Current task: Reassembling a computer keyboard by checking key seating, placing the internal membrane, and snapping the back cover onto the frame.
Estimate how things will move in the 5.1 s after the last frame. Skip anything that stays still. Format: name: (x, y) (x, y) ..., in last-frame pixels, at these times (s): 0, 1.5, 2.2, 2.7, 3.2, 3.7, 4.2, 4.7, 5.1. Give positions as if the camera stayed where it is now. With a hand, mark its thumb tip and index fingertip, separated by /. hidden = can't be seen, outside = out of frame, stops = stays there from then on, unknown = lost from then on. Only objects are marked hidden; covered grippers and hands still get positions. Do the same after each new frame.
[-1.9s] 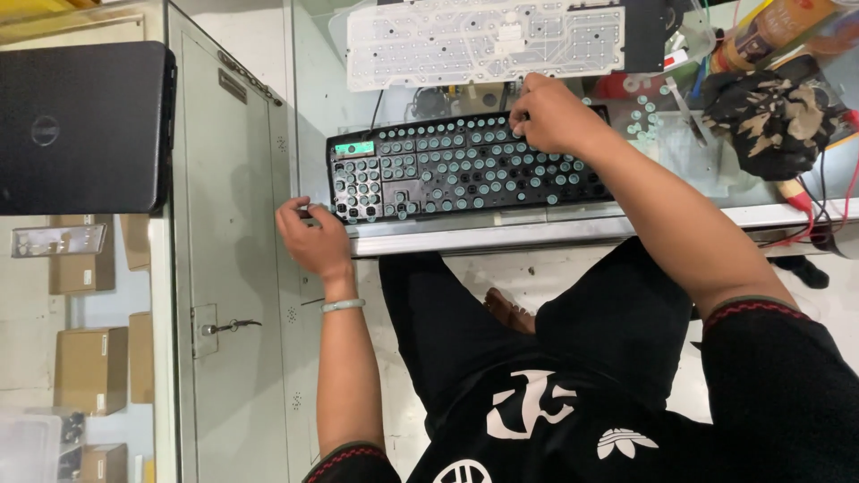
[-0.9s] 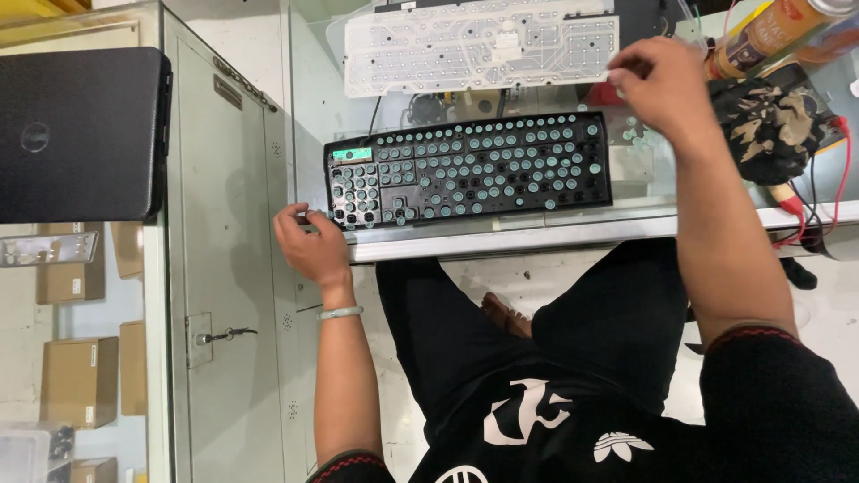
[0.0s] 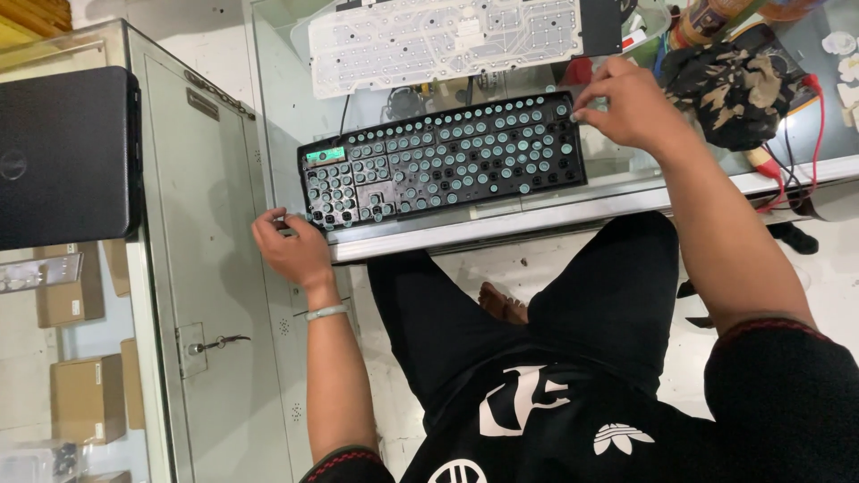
small teal rubber dome: (574, 115) (552, 128) (553, 130) hidden hidden hidden hidden hidden hidden
small teal rubber dome: hidden hidden hidden hidden (598, 112) (563, 125) stops
right hand: (582, 117)/(580, 109) (569, 123)/(554, 128) (570, 123)/(555, 128) (620, 100)/(613, 91) (596, 121)/(600, 113) (568, 130)/(569, 127) (568, 136)/(566, 133) (578, 127)/(571, 124) (604, 144)/(604, 136)

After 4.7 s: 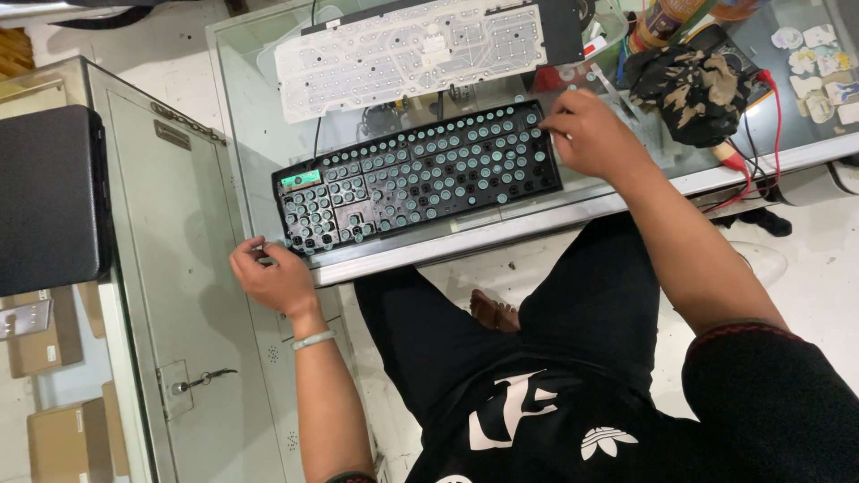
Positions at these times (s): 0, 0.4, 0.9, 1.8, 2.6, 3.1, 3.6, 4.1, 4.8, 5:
small teal rubber dome: hidden (577, 135) (545, 141) (537, 146) (540, 154) (540, 156) (539, 156) (539, 156) hidden hidden
small teal rubber dome: hidden hidden hidden hidden hidden hidden (578, 122) (580, 120) (540, 166) (539, 166)
right hand: (553, 131)/(546, 129) (580, 145)/(578, 138) (550, 143)/(549, 142) (548, 148)/(547, 149) (542, 157)/(545, 156) (546, 160)/(546, 161) (618, 111)/(613, 97) (584, 123)/(587, 118) (547, 168)/(549, 166) (547, 167)/(551, 166)

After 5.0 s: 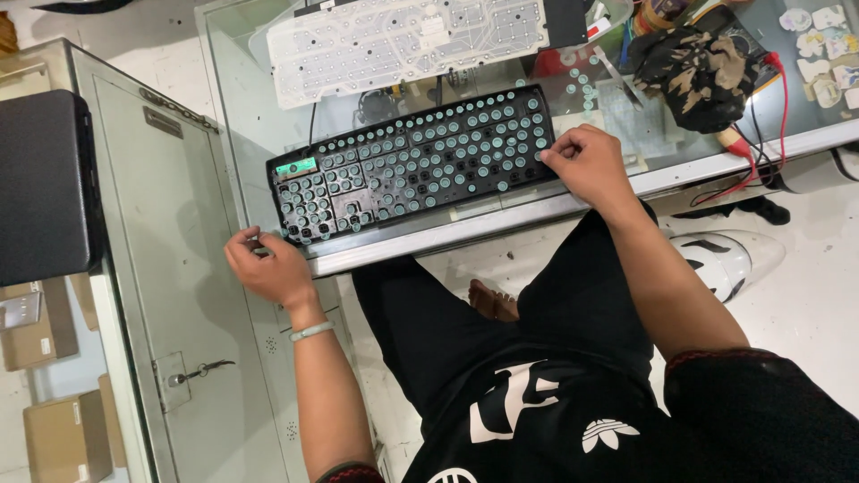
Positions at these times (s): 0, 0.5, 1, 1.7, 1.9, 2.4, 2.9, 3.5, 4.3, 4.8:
small teal rubber dome: hidden hidden hidden hidden hidden hidden (580, 111) (553, 169) stops
left hand: (259, 237)/(257, 231) (258, 234)/(258, 223) (275, 229)/(270, 214) (279, 239)/(267, 214) (278, 237)/(268, 216) (273, 242)/(267, 221) stops
right hand: (546, 157)/(550, 155) (564, 156)/(560, 154) (561, 158)/(558, 152) (564, 161)/(559, 153) (564, 160)/(559, 154) (611, 116)/(607, 103) (582, 119)/(588, 113) (555, 170)/(556, 168) (558, 169)/(552, 168) (594, 118)/(586, 108)

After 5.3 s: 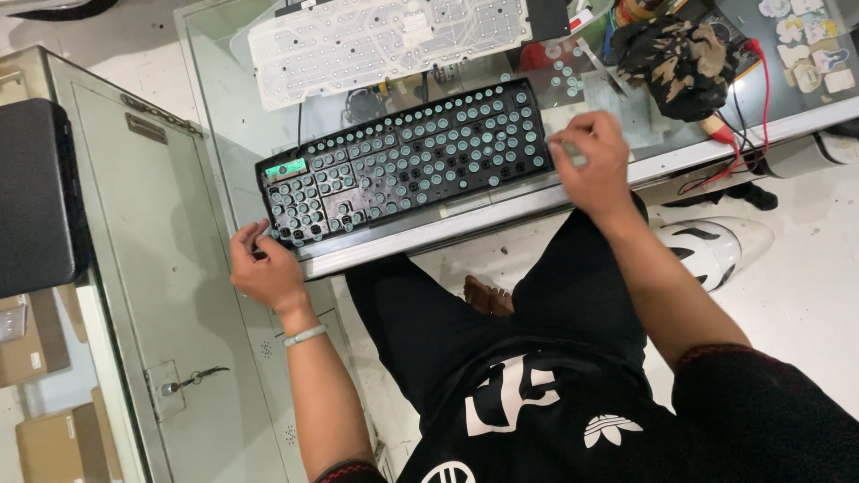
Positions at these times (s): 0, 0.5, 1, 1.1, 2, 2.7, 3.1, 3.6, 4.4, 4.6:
small teal rubber dome: (549, 142) (523, 168) (523, 164) (521, 166) (521, 166) hidden hidden hidden hidden hidden
small teal rubber dome: hidden hidden hidden hidden (582, 103) (522, 166) (510, 172) (508, 172) hidden hidden
right hand: (549, 143)/(551, 141) (523, 166)/(523, 168) (523, 162)/(522, 163) (522, 164)/(521, 165) (582, 110)/(578, 102) (522, 168)/(523, 166) (508, 173)/(512, 172) (509, 176)/(509, 174) (600, 92)/(596, 81) (581, 91)/(582, 79)

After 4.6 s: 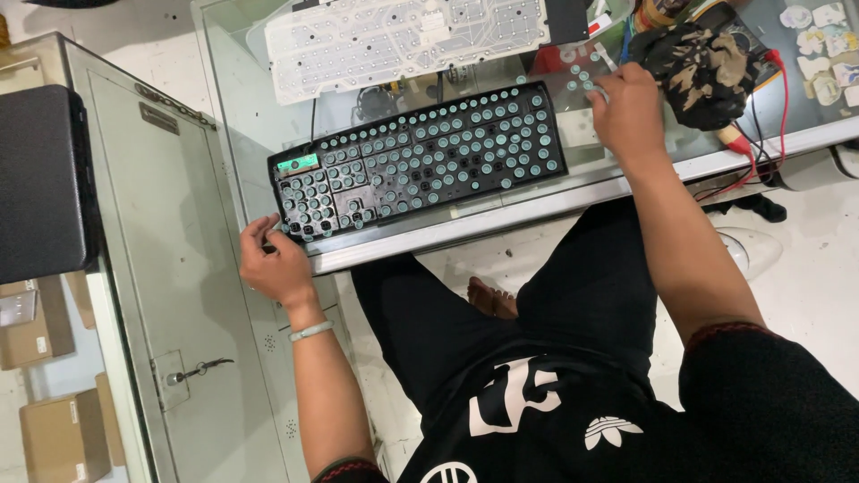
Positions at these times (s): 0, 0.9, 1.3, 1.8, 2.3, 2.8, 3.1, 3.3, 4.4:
small teal rubber dome: (591, 89) (508, 162) (511, 159) (504, 164) (502, 166) (507, 159) (503, 164) (503, 165) hidden
right hand: (594, 96)/(596, 84) (508, 164)/(510, 159) (514, 162)/(509, 158) (508, 170)/(508, 166) (506, 172)/(505, 169) (512, 162)/(511, 159) (507, 169)/(506, 166) (507, 171)/(506, 168) (544, 135)/(536, 128)

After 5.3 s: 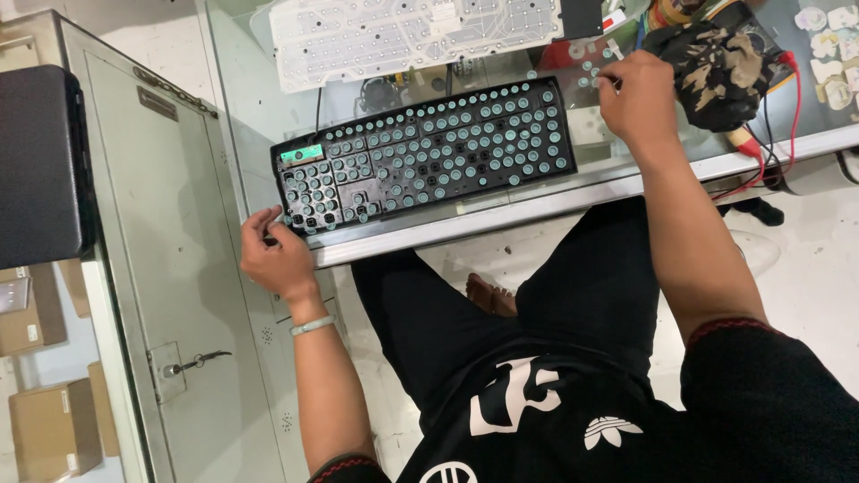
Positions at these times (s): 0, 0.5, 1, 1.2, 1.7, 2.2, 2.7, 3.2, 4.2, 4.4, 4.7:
small teal rubber dome: (597, 81) (491, 151) (487, 152) (487, 151) hidden hidden hidden hidden hidden hidden hidden
small teal rubber dome: hidden hidden hidden hidden hidden (584, 64) (550, 92) (506, 124) hidden hidden hidden
right hand: (604, 83)/(601, 74) (496, 149)/(495, 150) (495, 152)/(491, 150) (494, 150)/(492, 151) (568, 97)/(560, 89) (589, 68)/(585, 55) (555, 93)/(558, 84) (515, 126)/(510, 124) (551, 82)/(538, 80) (643, 39)/(633, 25) (601, 89)/(590, 71)

